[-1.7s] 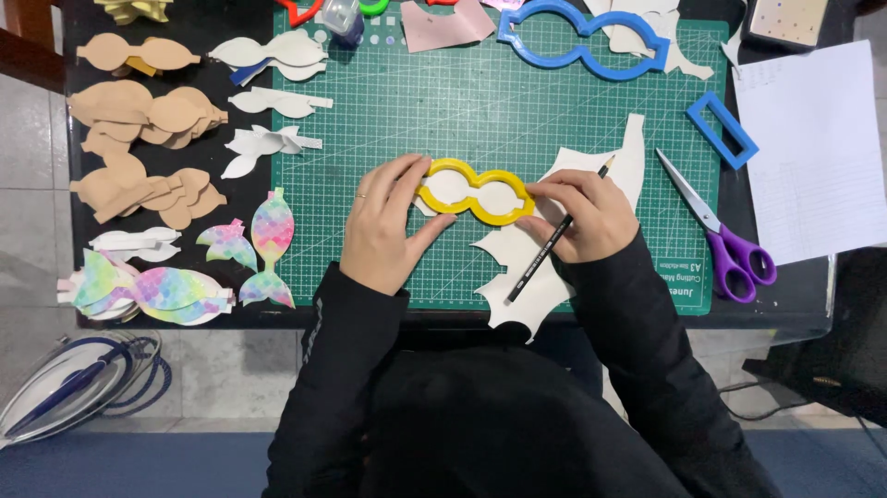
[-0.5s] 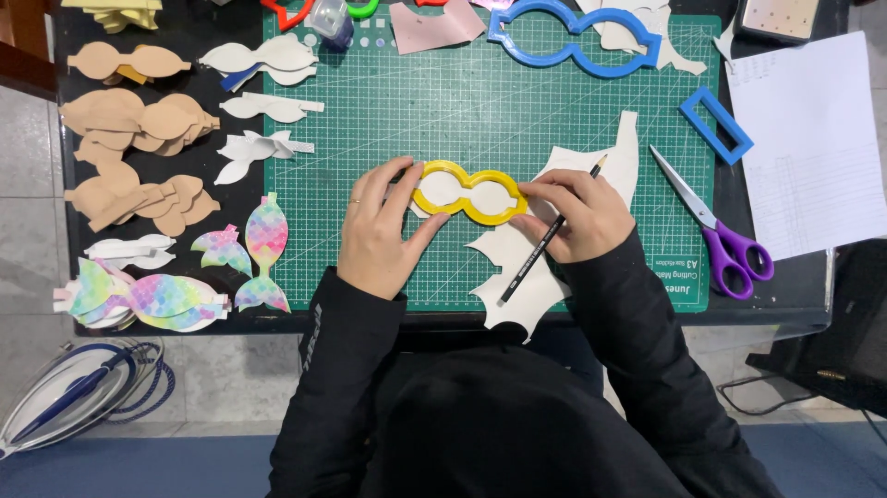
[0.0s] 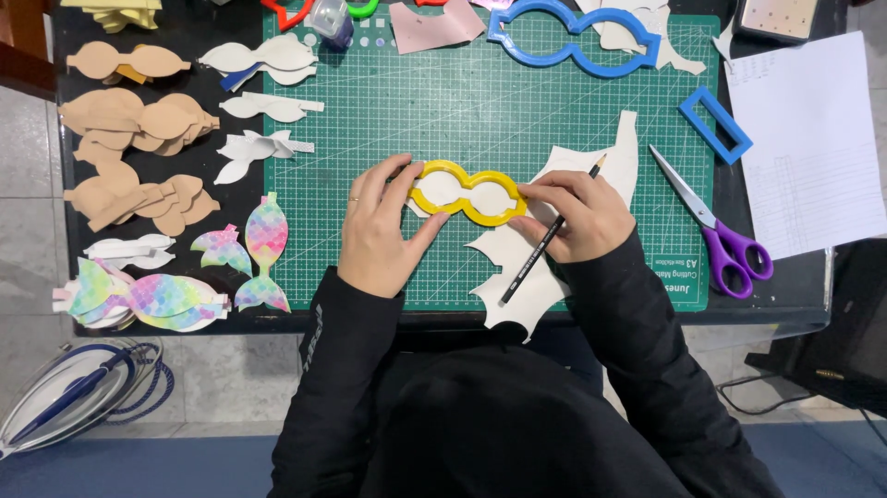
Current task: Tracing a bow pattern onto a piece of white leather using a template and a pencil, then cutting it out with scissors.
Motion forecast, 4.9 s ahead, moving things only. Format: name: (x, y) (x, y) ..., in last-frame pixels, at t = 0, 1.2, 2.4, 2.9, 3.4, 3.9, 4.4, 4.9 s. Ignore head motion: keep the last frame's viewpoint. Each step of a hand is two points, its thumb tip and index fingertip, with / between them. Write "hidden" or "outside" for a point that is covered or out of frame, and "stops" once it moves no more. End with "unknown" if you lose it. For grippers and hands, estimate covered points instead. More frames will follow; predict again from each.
yellow bow template: (467, 194) (530, 217) (550, 227) (553, 230) (695, 221) (778, 206) (584, 118) (533, 82)
black pencil: (552, 231) (603, 288) (607, 309) (608, 312) (734, 334) (840, 327) (681, 176) (657, 117)
large white leather scrap: (535, 228) (561, 194) (569, 182) (567, 183) (558, 205) (552, 206) (538, 222) (531, 228)
left hand: (445, 213)/(419, 167) (574, 324)/(562, 283) (519, 258)/(508, 192) (518, 256)/(511, 192) (513, 263)/(505, 234) (564, 303)/(553, 235) (523, 336)/(541, 248) (523, 320)/(507, 272)
right hand: (512, 212)/(520, 188) (566, 255)/(593, 233) (565, 276)/(595, 268) (570, 276)/(598, 268) (702, 278)/(739, 274) (784, 260)/(840, 262) (630, 154)/(664, 112) (616, 73)/(643, 59)

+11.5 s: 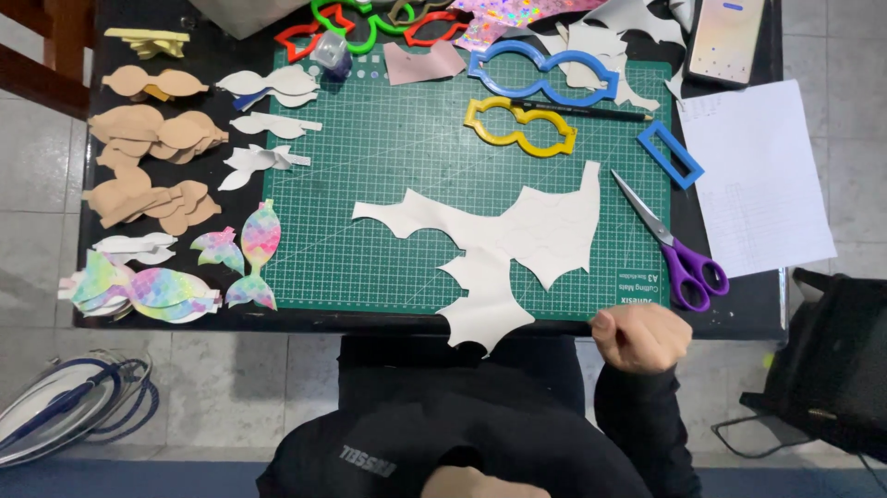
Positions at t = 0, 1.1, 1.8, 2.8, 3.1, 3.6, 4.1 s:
large white leather scrap: (496, 238) (496, 238) (513, 243) (501, 180) (488, 217) (478, 239) (487, 231)
purple-handled scissors: (668, 243) (656, 231) (670, 250) (594, 273) (584, 260) (571, 267) (580, 322)
right hand: (604, 311)/(604, 322) (682, 279)/(678, 231) (684, 290)/(698, 248) (563, 302)/(556, 299) (551, 288)/(545, 239) (538, 308)/(531, 253) (560, 374)/(550, 351)

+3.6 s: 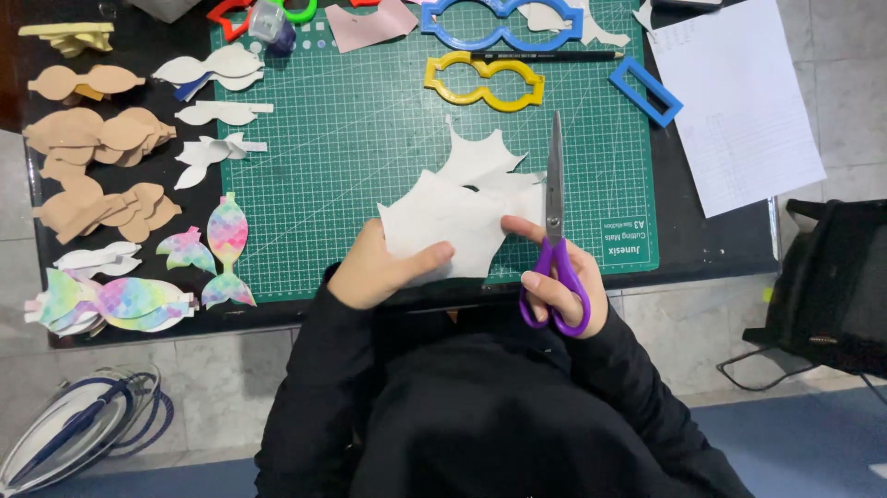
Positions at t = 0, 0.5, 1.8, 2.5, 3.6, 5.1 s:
large white leather scrap: (455, 214) (463, 204) (471, 222) (470, 222) (495, 167) (513, 174)
purple-handled scissors: (554, 232) (572, 288) (525, 284) (528, 287) (533, 274) (535, 277)
left hand: (457, 250)/(433, 249) (479, 234)/(453, 222) (482, 255)/(456, 233) (484, 255)/(459, 232) (505, 229)/(508, 244) (506, 228)/(500, 254)
right hand: (524, 280)/(512, 222) (555, 344)/(544, 320) (516, 344)/(510, 330) (516, 342)/(522, 340) (495, 315)/(509, 321) (525, 347)/(533, 323)

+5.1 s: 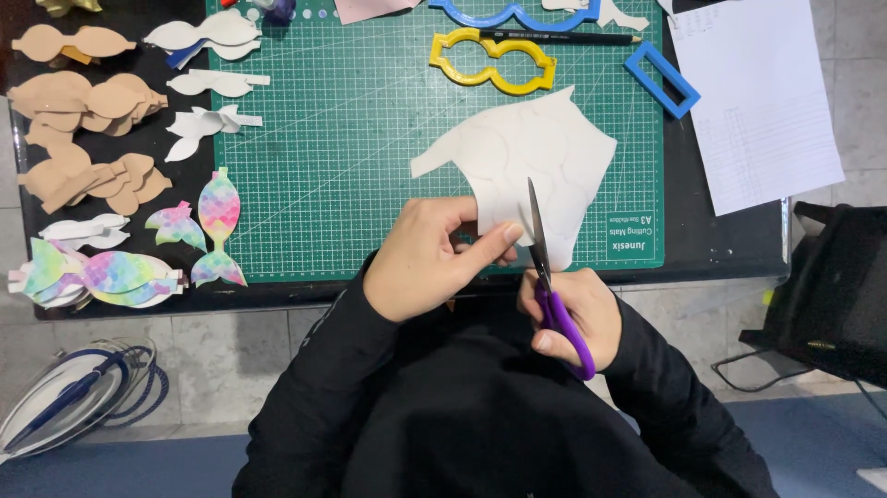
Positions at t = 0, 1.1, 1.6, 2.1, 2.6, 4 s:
large white leather scrap: (527, 166) (514, 166) (504, 174) (508, 177) (508, 179) (531, 192)
left hand: (516, 224)/(508, 250) (514, 225)/(511, 231) (512, 232)/(515, 241) (516, 233)/(520, 236) (513, 231)/(521, 236) (514, 251)/(515, 261)
right hand: (528, 346)/(538, 321) (517, 340)/(517, 324) (525, 339)/(496, 329) (524, 336)/(505, 330) (525, 342)/(512, 334) (537, 357)/(527, 342)

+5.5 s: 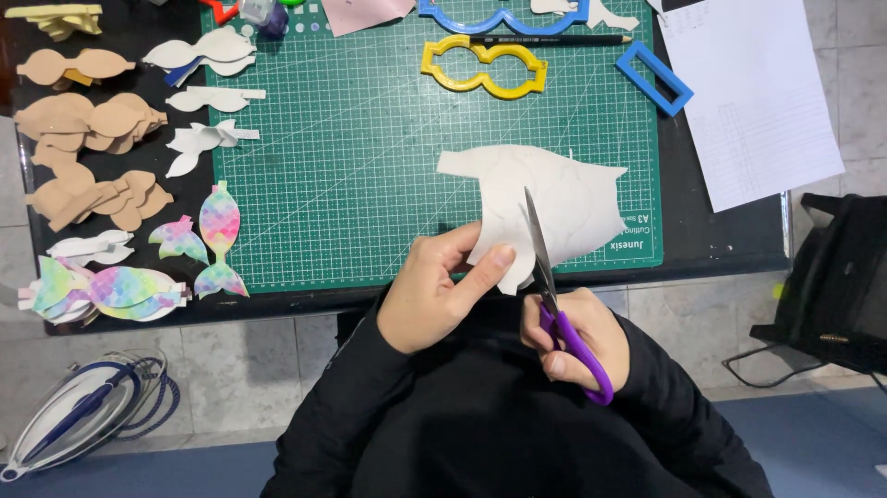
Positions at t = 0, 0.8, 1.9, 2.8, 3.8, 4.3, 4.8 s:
large white leather scrap: (545, 205) (551, 213) (563, 220) (566, 224) (550, 226) (559, 233) (561, 236)
purple-handled scissors: (547, 290) (556, 295) (564, 293) (565, 291) (535, 293) (530, 294) (527, 291)
left hand: (507, 254)/(510, 264) (507, 259)/(500, 277) (517, 258)/(488, 287) (510, 263)/(495, 287) (507, 246)/(507, 257) (505, 244)/(510, 256) (510, 249)/(510, 213)
right hand: (540, 365)/(546, 349) (554, 371)/(559, 347) (559, 370)/(569, 343) (566, 362)/(587, 338) (538, 363)/(530, 347) (522, 361)/(503, 343) (519, 358)/(499, 340)

